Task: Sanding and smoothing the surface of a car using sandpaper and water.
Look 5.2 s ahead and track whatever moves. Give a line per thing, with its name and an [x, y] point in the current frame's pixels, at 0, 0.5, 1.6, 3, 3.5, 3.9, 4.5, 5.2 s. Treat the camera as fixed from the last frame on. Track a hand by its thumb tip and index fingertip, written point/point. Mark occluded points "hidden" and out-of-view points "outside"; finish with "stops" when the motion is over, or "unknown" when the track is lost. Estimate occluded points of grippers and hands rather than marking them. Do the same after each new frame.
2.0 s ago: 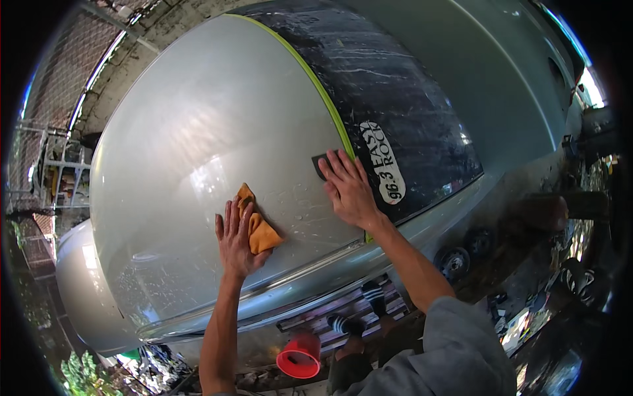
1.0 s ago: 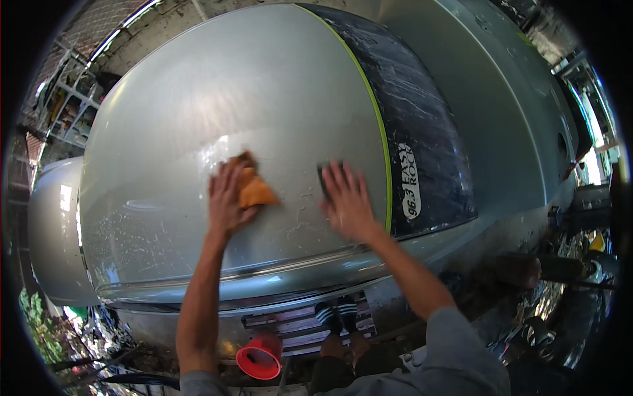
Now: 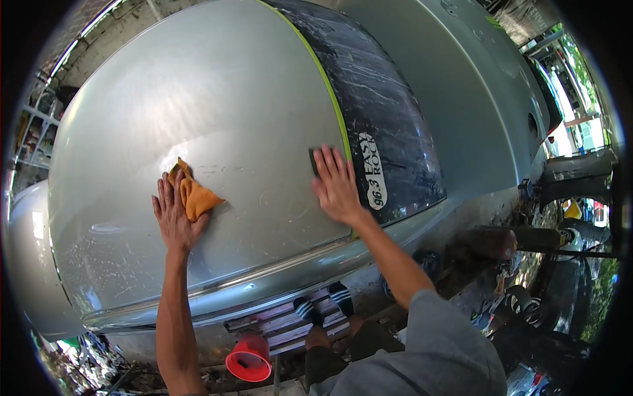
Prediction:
orange cloth: [194, 192] [195, 195] [197, 190] [194, 193] [190, 195] [191, 195] [198, 190] [231, 156]
dark sandpaper piece: [320, 161] [316, 133] [292, 185] [309, 135] [322, 138] [309, 168] [264, 200] hidden
left hand: [205, 209]/[176, 172] [205, 214]/[176, 178] [210, 206]/[180, 172] [205, 211]/[176, 177] [203, 213]/[173, 178] [202, 212]/[173, 176] [211, 207]/[179, 175] [233, 167]/[225, 156]
right hand: [314, 180]/[318, 152] [308, 154]/[313, 126] [287, 208]/[284, 177] [304, 153]/[306, 126] [313, 155]/[318, 130] [301, 176]/[302, 145] [263, 224]/[257, 195] [235, 211]/[228, 183]

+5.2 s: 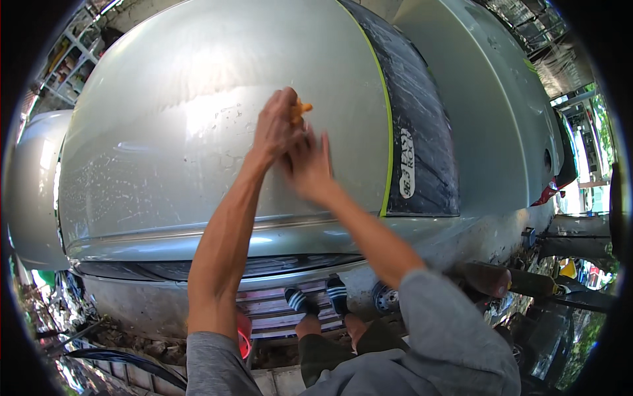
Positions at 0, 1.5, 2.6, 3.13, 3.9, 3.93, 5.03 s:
orange cloth: [299, 110] [202, 137] [196, 145] [197, 143] [198, 140] [199, 139] [225, 130]
dark sandpaper piece: hidden [327, 122] [352, 106] [376, 93] [352, 143] [348, 124] [289, 94]
left hand: [297, 120]/[294, 107] [202, 152]/[183, 126] [195, 157]/[180, 129] [195, 157]/[179, 130] [195, 155]/[179, 128] [198, 153]/[183, 126] [229, 147]/[203, 121]
right hand: [282, 164]/[283, 137] [319, 139]/[323, 115] [345, 122]/[351, 102] [368, 105]/[375, 89] [344, 162]/[350, 136] [341, 143]/[348, 118] [282, 121]/[288, 95]

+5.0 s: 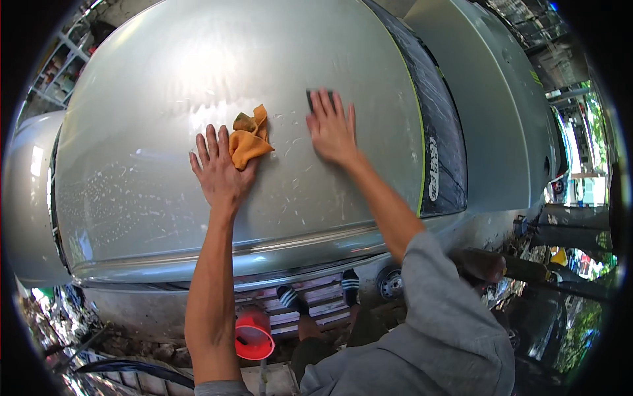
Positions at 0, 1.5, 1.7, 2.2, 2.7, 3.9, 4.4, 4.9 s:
orange cloth: [249, 139] [256, 117] [216, 134] [234, 113] [236, 114] [220, 117] [229, 115] [225, 119]
dark sandpaper piece: [318, 101] hidden [247, 123] [258, 131] [283, 89] [323, 98] [317, 83] [260, 121]
left hand: [254, 156]/[222, 128] [248, 131]/[248, 107] [221, 138]/[214, 112] [233, 126]/[220, 99] [238, 125]/[220, 99] [228, 126]/[212, 102] stops
right hand: [311, 129]/[315, 101] [240, 146]/[243, 114] [239, 138]/[244, 109] [249, 139]/[254, 111] [273, 115]/[278, 89] [319, 112]/[325, 90] [302, 109]/[310, 86] [250, 135]/[254, 107]

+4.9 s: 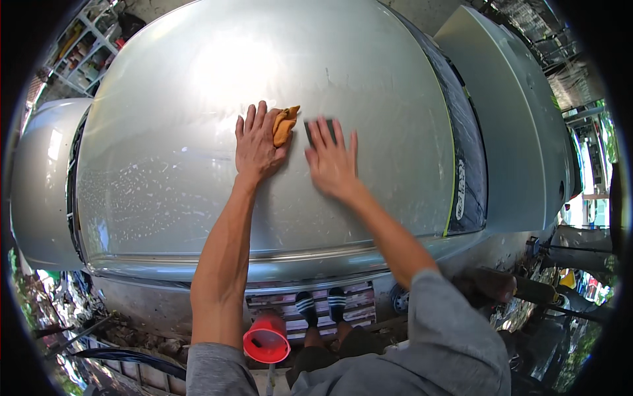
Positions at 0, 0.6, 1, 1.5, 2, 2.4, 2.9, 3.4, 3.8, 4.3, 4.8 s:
orange cloth: [285, 126] [281, 123] [283, 125] [272, 125] [278, 125] [282, 122] [287, 125] [279, 125] [289, 122] [275, 125] [363, 124]
dark sandpaper piece: [319, 133] [324, 108] [370, 107] [372, 109] [312, 153] [312, 144] [332, 140] [350, 137] [370, 105] [360, 162] [382, 111]
left hand: [289, 135]/[276, 110] [278, 137]/[273, 109] [280, 136]/[275, 109] [276, 136]/[267, 110] [276, 137]/[269, 109] [276, 137]/[267, 110] [284, 138]/[277, 110] [277, 135]/[272, 109] [284, 133]/[274, 109] [282, 126]/[268, 111] [368, 135]/[356, 111]
right hand: [309, 145]/[314, 118] [314, 122]/[323, 101] [339, 115]/[359, 101] [343, 121]/[362, 105] [307, 156]/[313, 128] [306, 164]/[309, 136] unknown

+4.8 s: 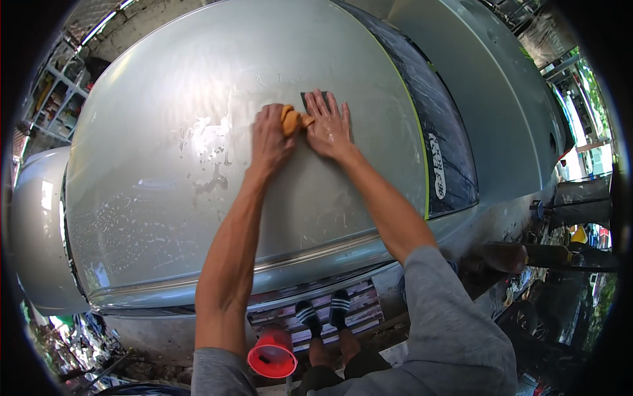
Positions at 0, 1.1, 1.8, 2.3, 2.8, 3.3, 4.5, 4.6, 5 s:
orange cloth: [292, 121] [269, 132] [256, 132] [258, 132] [255, 131] [244, 137] [237, 133] stops
dark sandpaper piece: [315, 102] [341, 143] [343, 118] [349, 104] [368, 93] [380, 114] [392, 163] [393, 167] [388, 120]
left hand: [300, 130]/[282, 109] [278, 137]/[250, 113] [266, 137]/[233, 113] [271, 135]/[238, 112] [266, 137]/[234, 113] [255, 140]/[228, 116] [250, 137]/[224, 114] [252, 136]/[225, 113] unknown
right hand: [304, 136]/[305, 108] [335, 152]/[336, 126] [342, 136]/[342, 111] [347, 119]/[347, 97] [360, 113]/[361, 93] [374, 117]/[376, 99] [385, 171]/[390, 146] [388, 174]/[393, 150] [381, 140]/[384, 118]

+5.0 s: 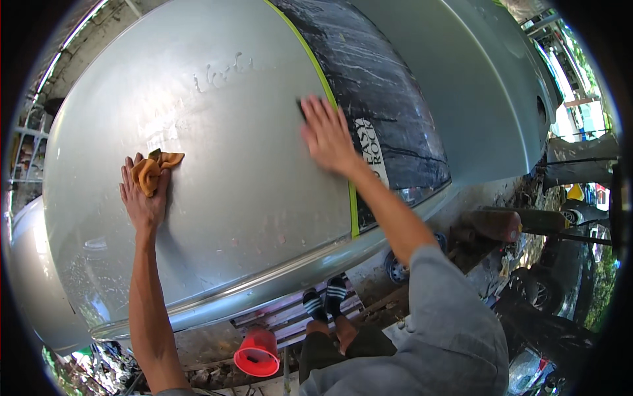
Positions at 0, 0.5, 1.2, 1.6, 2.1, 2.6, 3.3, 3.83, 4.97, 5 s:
orange cloth: [148, 173] [150, 173] [161, 168] [158, 169] [173, 155] [162, 158] [151, 193] [145, 193] stops
dark sandpaper piece: [310, 110] [288, 123] [226, 129] [209, 174] [300, 146] [212, 220] [248, 232] [217, 255] [344, 197] [343, 198]
right hand: [303, 138]/[305, 109] [282, 138]/[282, 107] [216, 145]/[217, 116] [208, 177]/[213, 145] [254, 167]/[277, 142] [190, 234]/[210, 208] [219, 233]/[258, 227] [197, 250]/[233, 244] [315, 186]/[352, 188] [315, 186]/[352, 188]

